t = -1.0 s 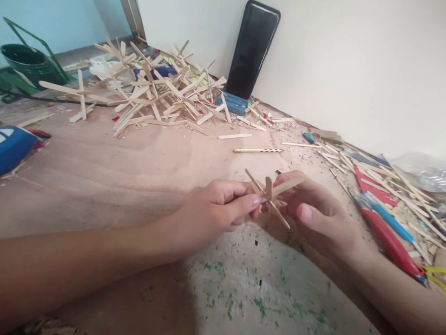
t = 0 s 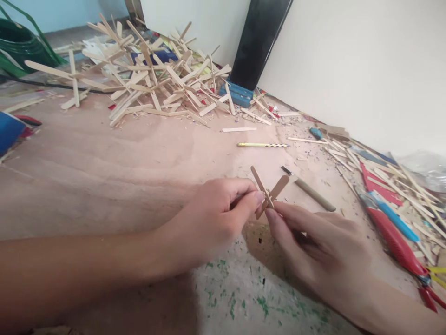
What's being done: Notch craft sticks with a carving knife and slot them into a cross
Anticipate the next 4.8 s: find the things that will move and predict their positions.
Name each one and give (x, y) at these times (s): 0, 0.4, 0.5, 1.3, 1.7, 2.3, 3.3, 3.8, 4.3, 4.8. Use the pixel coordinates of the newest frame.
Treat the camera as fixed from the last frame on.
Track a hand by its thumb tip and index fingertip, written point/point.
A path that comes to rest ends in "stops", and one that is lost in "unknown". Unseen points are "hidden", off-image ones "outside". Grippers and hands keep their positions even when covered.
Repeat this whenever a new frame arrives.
wooden craft stick cross: (268, 197) (266, 197) (267, 193) (270, 197) (271, 198) (276, 199) (285, 193) (285, 198) (279, 203) (280, 207)
left hand: (267, 194)/(248, 218) (268, 191)/(257, 211) (273, 191)/(259, 208) (283, 221)/(270, 223) (282, 204)/(260, 227) (258, 182)/(268, 187) (275, 192)/(272, 201) (269, 194)/(270, 202) (259, 196)/(274, 201) (262, 200)/(274, 210)
right hand: (269, 213)/(270, 231) (279, 204)/(267, 213) (271, 205)/(263, 213) (271, 205)/(269, 213) (274, 200)/(271, 208) (286, 206)/(288, 218) (282, 205)/(269, 209) (284, 212)/(269, 213) (286, 213)/(268, 215) (288, 216)/(271, 223)

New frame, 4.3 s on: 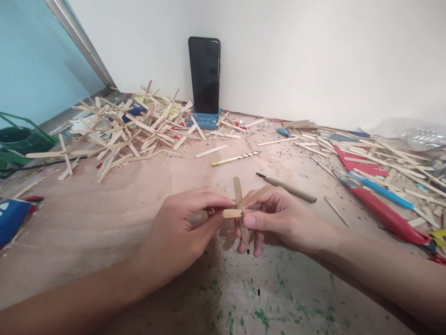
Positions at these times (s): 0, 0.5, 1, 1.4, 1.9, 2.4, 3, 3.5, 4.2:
wooden craft stick cross: (241, 212) (240, 217) (238, 215) (239, 224) (237, 221) (238, 227) (236, 214) (238, 217) (237, 219)
left hand: (226, 210)/(239, 212) (227, 214)/(237, 221) (224, 202)/(231, 195) (239, 218)/(239, 223) (237, 212)/(247, 219) (233, 200)/(229, 208) (220, 190)/(221, 192) (218, 192)/(225, 194) (223, 198)/(231, 201)
right hand: (239, 222)/(236, 226) (239, 225)/(238, 232) (237, 223)/(242, 236) (235, 233)/(248, 243) (234, 228)/(247, 240) (237, 232)/(251, 248) (238, 219)/(254, 241) (235, 221)/(243, 245) (229, 233)/(247, 246)

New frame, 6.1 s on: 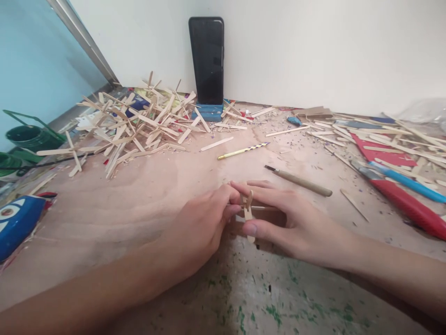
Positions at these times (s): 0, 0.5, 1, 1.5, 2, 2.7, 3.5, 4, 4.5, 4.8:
wooden craft stick cross: (248, 209) (248, 209) (250, 213) (251, 215) (248, 202) (250, 202) (248, 206) (246, 209) (244, 222) (244, 220)
left hand: (232, 203)/(238, 213) (233, 202)/(239, 211) (234, 212)/(241, 221) (230, 212)/(239, 225) (233, 205)/(237, 212) (236, 206)/(243, 207) (245, 211)/(241, 223) (236, 186)/(230, 216) (239, 201)/(234, 226) (236, 203)/(231, 232)
right hand: (237, 227)/(221, 193) (239, 235)/(222, 193) (244, 231)/(227, 195) (245, 227)/(227, 203) (259, 201)/(255, 197) (243, 204)/(252, 232) (242, 215)/(254, 244) (242, 224)/(255, 246) (255, 230)/(258, 245) (258, 228)/(255, 243)

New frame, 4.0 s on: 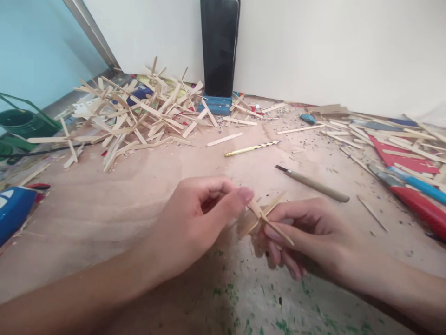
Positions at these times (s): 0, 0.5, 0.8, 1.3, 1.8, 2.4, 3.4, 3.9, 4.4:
wooden craft stick cross: (261, 216) (257, 228) (256, 227) (254, 226) (252, 221) (263, 240) (260, 249) (255, 244) (259, 249)
left hand: (252, 189)/(241, 222) (251, 204)/(244, 232) (248, 207)/(241, 239) (249, 210)/(246, 244) (248, 200)/(239, 236) (261, 207)/(251, 245) (262, 220)/(251, 245) (253, 214)/(240, 243) (261, 224)/(242, 247)
right hand: (257, 233)/(268, 257) (269, 238)/(271, 255) (274, 238)/(268, 253) (269, 243)/(279, 274) (279, 222)/(268, 223) (251, 252)/(245, 261) (251, 257)/(241, 273) (259, 242)/(256, 251) (264, 244)/(268, 263)

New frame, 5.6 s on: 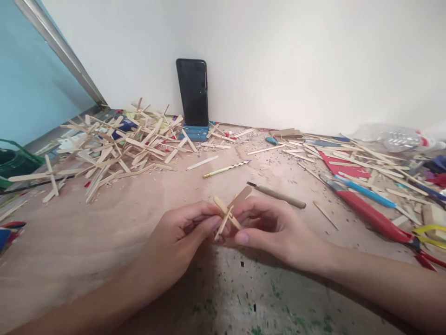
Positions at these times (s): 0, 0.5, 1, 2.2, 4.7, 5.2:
wooden craft stick cross: (229, 213) (233, 222) (233, 220) (233, 229) (231, 220) (230, 221)
left hand: (222, 216)/(230, 232) (218, 224)/(232, 231) (222, 225)/(233, 238) (216, 226)/(237, 234) unknown
right hand: (230, 237)/(231, 228) (235, 229)/(230, 233) (239, 225)/(227, 230) (237, 236)/(224, 240) (234, 223)/(232, 230) (235, 222)/(230, 230)

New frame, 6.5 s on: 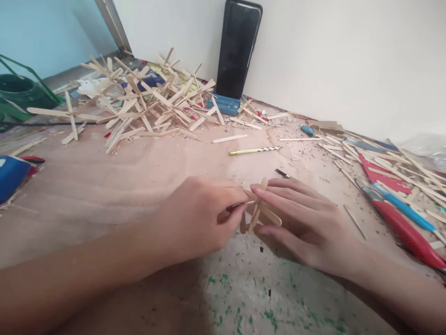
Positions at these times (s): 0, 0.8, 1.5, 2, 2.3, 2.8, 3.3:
wooden craft stick cross: (258, 205) (262, 210) (259, 206) (264, 194) (265, 195) (261, 195) (260, 196)
left hand: (241, 204)/(241, 216) (244, 208)/(247, 214) (239, 205)/(243, 218) (246, 198)/(251, 206) (250, 202)/(246, 218) (248, 206)/(251, 214) unknown
right hand: (260, 224)/(252, 192) (260, 226)/(252, 200) (260, 222)/(245, 192) (301, 195)/(300, 206) (265, 202)/(263, 236) (256, 204)/(278, 246) (261, 205)/(274, 241)

